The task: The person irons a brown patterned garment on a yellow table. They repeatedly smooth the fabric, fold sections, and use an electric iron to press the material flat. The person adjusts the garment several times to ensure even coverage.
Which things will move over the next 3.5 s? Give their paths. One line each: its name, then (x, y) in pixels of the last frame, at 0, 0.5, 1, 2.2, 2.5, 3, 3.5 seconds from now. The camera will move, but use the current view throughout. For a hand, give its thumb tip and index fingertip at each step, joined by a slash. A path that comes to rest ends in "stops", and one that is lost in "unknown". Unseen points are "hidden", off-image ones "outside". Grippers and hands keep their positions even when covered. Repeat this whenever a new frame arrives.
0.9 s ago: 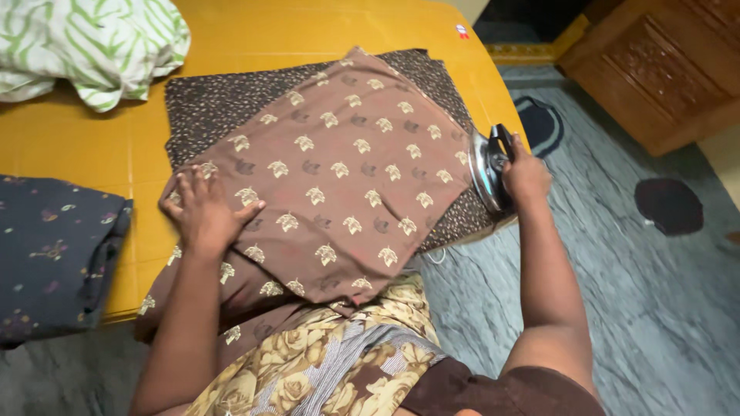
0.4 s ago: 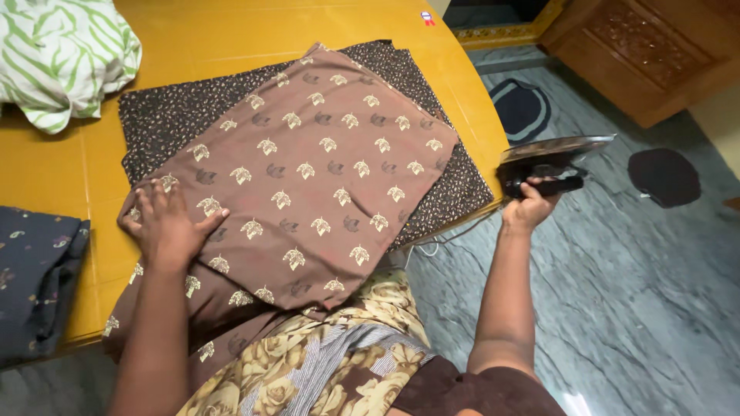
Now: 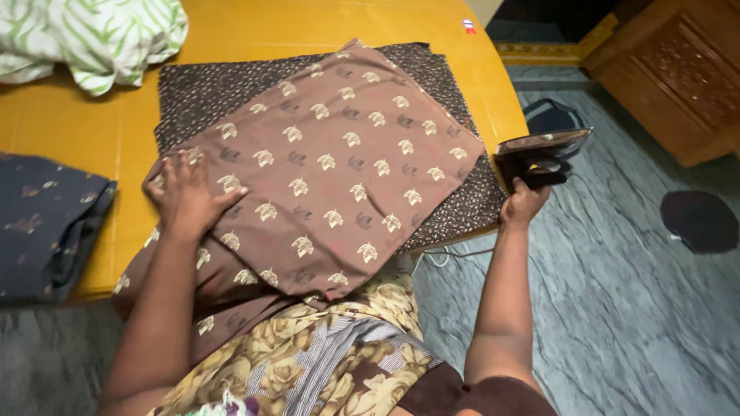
black and silver electric iron: (539, 156) (522, 145) stops
brown leaf-patterned garment: (314, 185) (310, 187) (302, 186) (330, 179) (334, 178) (348, 185) (325, 192)
left hand: (245, 193)/(198, 154) (219, 218)/(185, 181) (185, 224)/(134, 192) (242, 128)/(242, 118) (264, 152)/(245, 132) (288, 242)/(286, 209) (201, 186)/(207, 200)
right hand: (514, 176)/(537, 161) (512, 161)/(561, 140) (474, 197)/(485, 193) (412, 216)/(409, 228) (409, 230)/(404, 225) (345, 286)/(346, 255) (376, 250)/(370, 249)

